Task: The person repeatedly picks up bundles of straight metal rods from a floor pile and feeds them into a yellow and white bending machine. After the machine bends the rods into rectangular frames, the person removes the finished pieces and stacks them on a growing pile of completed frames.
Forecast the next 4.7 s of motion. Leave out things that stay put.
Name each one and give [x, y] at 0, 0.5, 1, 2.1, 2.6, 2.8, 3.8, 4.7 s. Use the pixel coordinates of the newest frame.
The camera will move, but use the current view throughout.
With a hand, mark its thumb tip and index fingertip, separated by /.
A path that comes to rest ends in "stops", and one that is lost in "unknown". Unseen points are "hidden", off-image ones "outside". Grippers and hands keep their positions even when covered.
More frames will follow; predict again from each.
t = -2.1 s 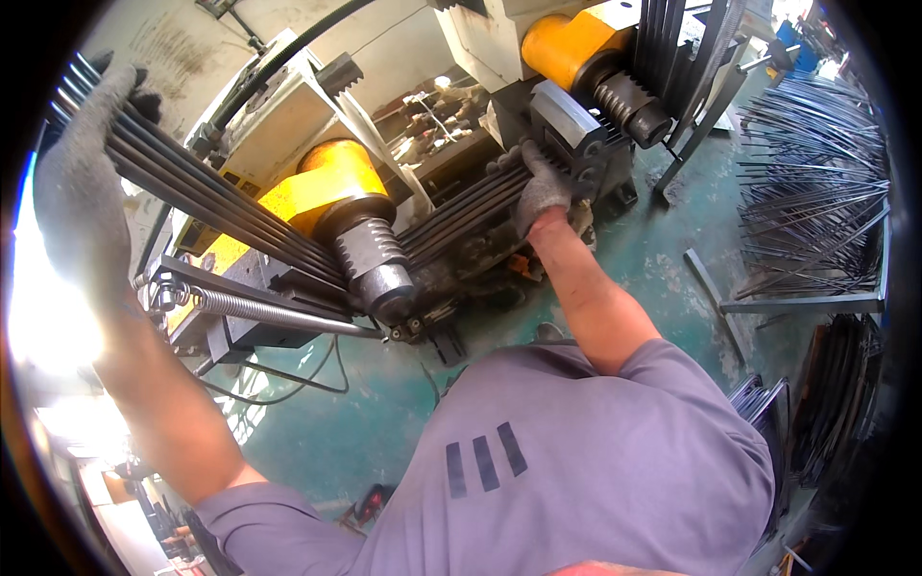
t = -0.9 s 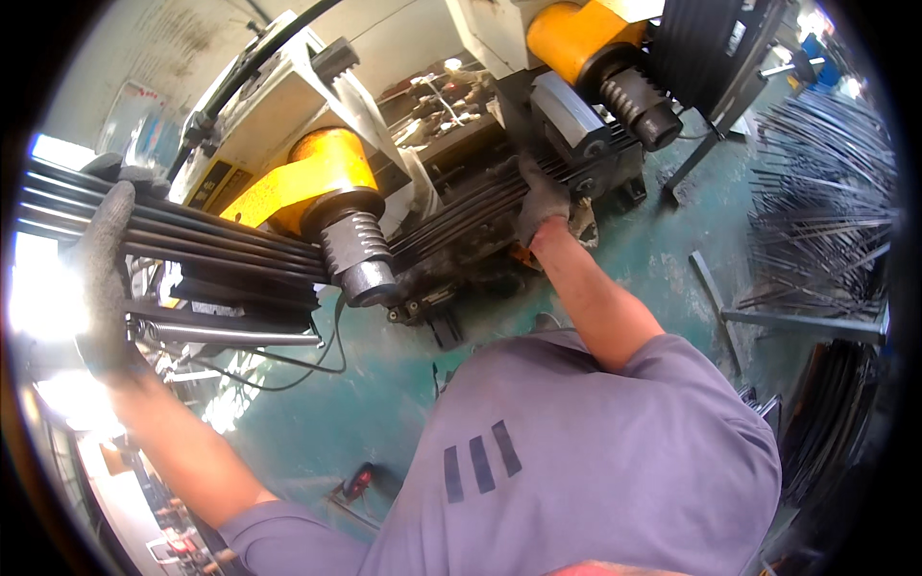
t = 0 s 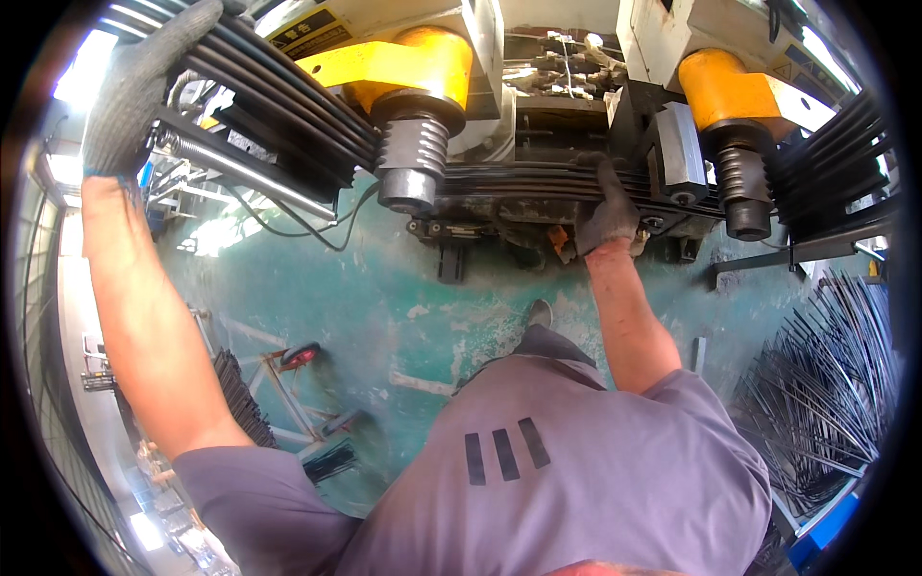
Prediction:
bundle of dark metal rods: [540, 181] [514, 287] [522, 465] [626, 493] [621, 487] [622, 490] hidden hidden
left hand: [212, 1]/outside [154, 189]/[166, 158] [344, 526]/[340, 527] [652, 562]/[650, 565] [650, 536]/[646, 541] [653, 535]/[651, 540] [422, 486]/[418, 482] [308, 465]/[308, 463]
right hand: [602, 165]/[604, 160] [620, 219]/[624, 215] [558, 295]/[549, 302] [552, 494]/[566, 487] [569, 490]/[569, 467] [572, 491]/[569, 470] [320, 432]/[314, 412] [286, 433]/[286, 420]

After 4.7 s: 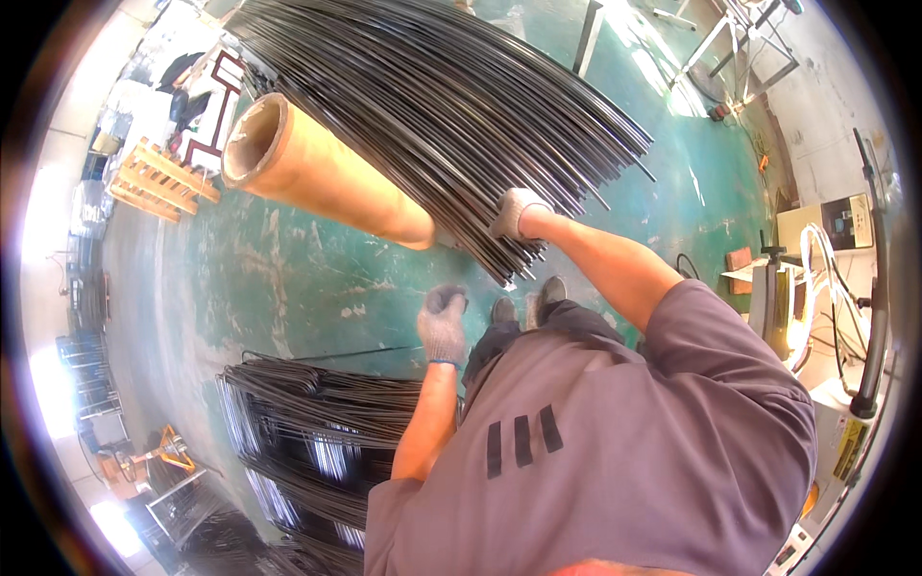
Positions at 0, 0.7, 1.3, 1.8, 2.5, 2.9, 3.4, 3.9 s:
bundle of dark metal rods: [425, 151] [447, 162] [513, 260] [664, 412] [752, 463] [757, 474] [742, 501] [744, 506]
left hand: [458, 297]/[455, 287] [471, 212]/[482, 211] [499, 206]/[502, 217] [702, 251]/[700, 247] [815, 327]/[808, 336] [801, 339]/[797, 353] [802, 332]/[797, 342] [805, 343]/[804, 345]
right hand: [493, 233]/[505, 220] [563, 263]/[578, 265] [653, 425]/[657, 435] [654, 500]/[656, 495] [707, 538]/[709, 532] [730, 534]/[727, 526] [723, 540]/[723, 534] [728, 542]/[722, 535]

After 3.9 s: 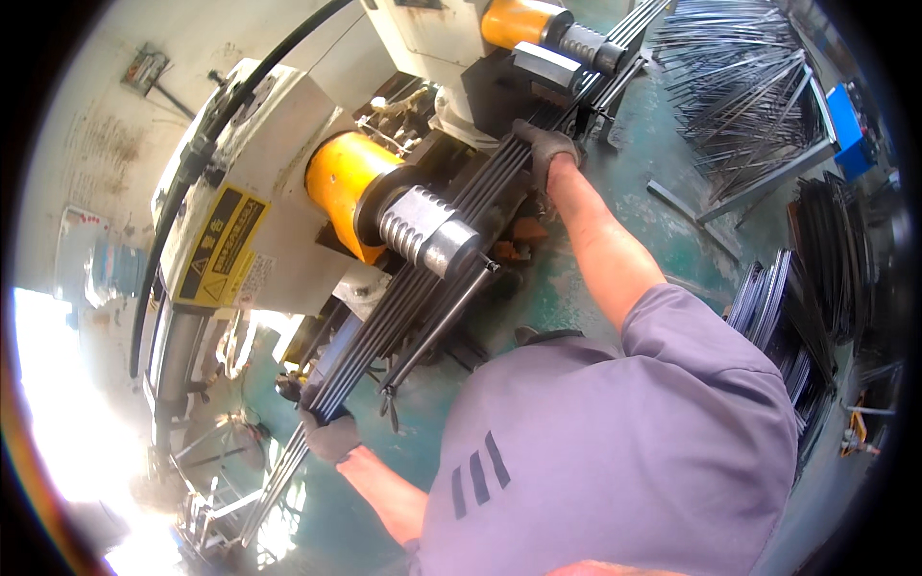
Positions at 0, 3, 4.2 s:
bundle of dark metal rods: [473, 194] [544, 212] [480, 161]
left hand: [305, 401]/[305, 387] [420, 410]/[413, 406] [377, 370]/[364, 369]
right hand: [519, 119]/[521, 134] [592, 238]/[596, 247] [531, 152]/[525, 156]

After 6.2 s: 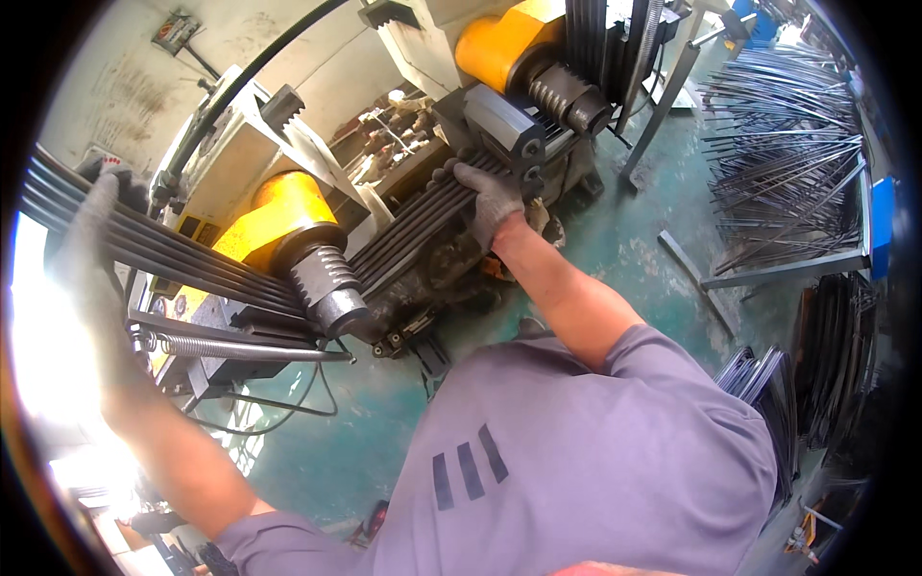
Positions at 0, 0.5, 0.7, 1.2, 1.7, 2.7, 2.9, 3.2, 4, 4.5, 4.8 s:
bundle of dark metal rods: [418, 228] [419, 218] [411, 216] [413, 205] [405, 224] [374, 223] [361, 275] [368, 469] [445, 570] outside outside
left hand: [100, 185]/[96, 156] [59, 180]/[65, 172] [55, 187]/[65, 162] [53, 195]/[66, 161] [98, 243]/[105, 235] [117, 218]/[125, 209] [104, 267]/[108, 257] [102, 432]/[129, 417] outside [693, 485]/[688, 487] [675, 454]/[677, 452]
right hand: [457, 169]/[459, 161] [457, 170]/[461, 161] [459, 167]/[462, 159] [463, 160]/[456, 165] [464, 178]/[459, 178] [472, 177]/[472, 173] [461, 184]/[455, 185] [526, 209]/[509, 215] [316, 471]/[319, 463] outside/[517, 573] [570, 571]/[557, 568]

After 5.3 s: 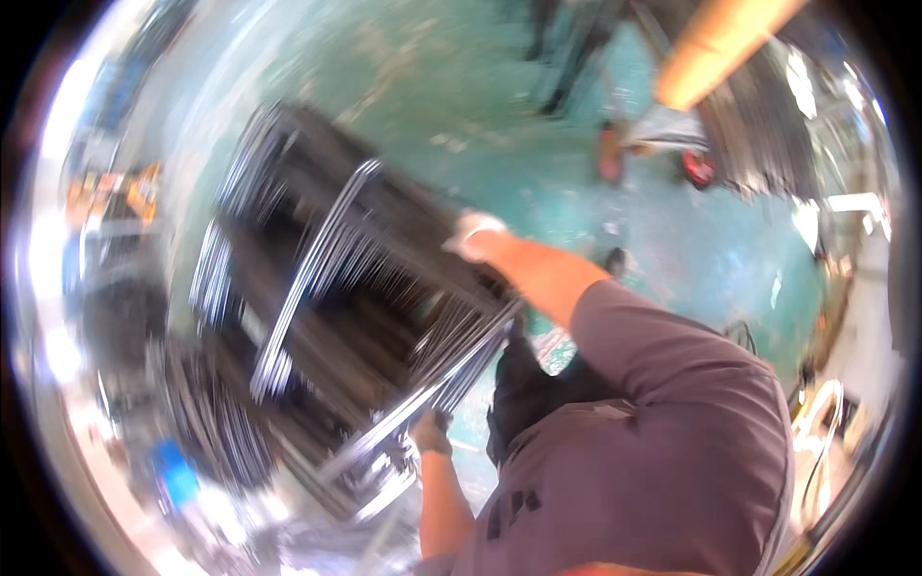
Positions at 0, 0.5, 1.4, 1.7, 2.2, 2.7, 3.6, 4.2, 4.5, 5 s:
bundle of dark metal rods: [454, 230] [515, 195] [515, 195] hidden hidden hidden hidden hidden hidden hidden
bundle of dark metal rods: hidden hidden [690, 56] [705, 112] [705, 230] [727, 434] [724, 531] [714, 539] [683, 566] [680, 565]
left hand: [431, 405]/[433, 403] [519, 273]/[514, 269] [679, 179]/[669, 177] [695, 115]/[703, 134] [727, 171]/[728, 175] [825, 358]/[825, 359] [820, 431]/[816, 439] [802, 451]/[795, 458] [819, 432]/[811, 440] [814, 434]/[805, 443]
right hand: [451, 247]/[467, 233] [678, 135]/[703, 130] [710, 134]/[717, 173] [729, 373]/[730, 377] [648, 472]/[652, 476] [607, 533]/[605, 529] outside outside outside outside

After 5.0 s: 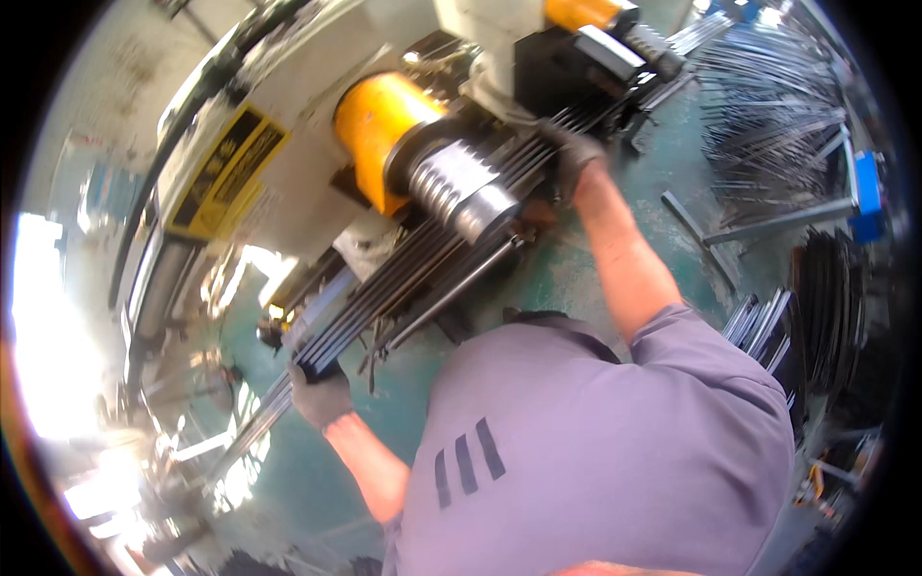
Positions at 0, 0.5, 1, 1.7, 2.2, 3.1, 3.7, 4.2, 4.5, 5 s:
bundle of dark metal rods: [497, 180] [448, 234] [445, 235] [406, 278] [427, 266] [550, 209] [505, 166] [519, 140] [509, 150] [516, 152]
left hand: [287, 367]/[294, 346] [300, 354]/[309, 337] [264, 407]/[271, 390] [223, 467]/[221, 461] [230, 462]/[228, 457] [431, 368]/[423, 358] [412, 314]/[400, 307] [309, 370]/[319, 347] [283, 369]/[286, 350] [208, 399]/[189, 382]
right hand: [543, 123]/[541, 128] [520, 145]/[510, 150] [601, 82]/[579, 95] [630, 317]/[630, 301] [600, 269]/[593, 271] [597, 255]/[602, 259] [583, 212]/[581, 217] [556, 103]/[544, 102] [544, 105]/[539, 99] [544, 105]/[537, 103]

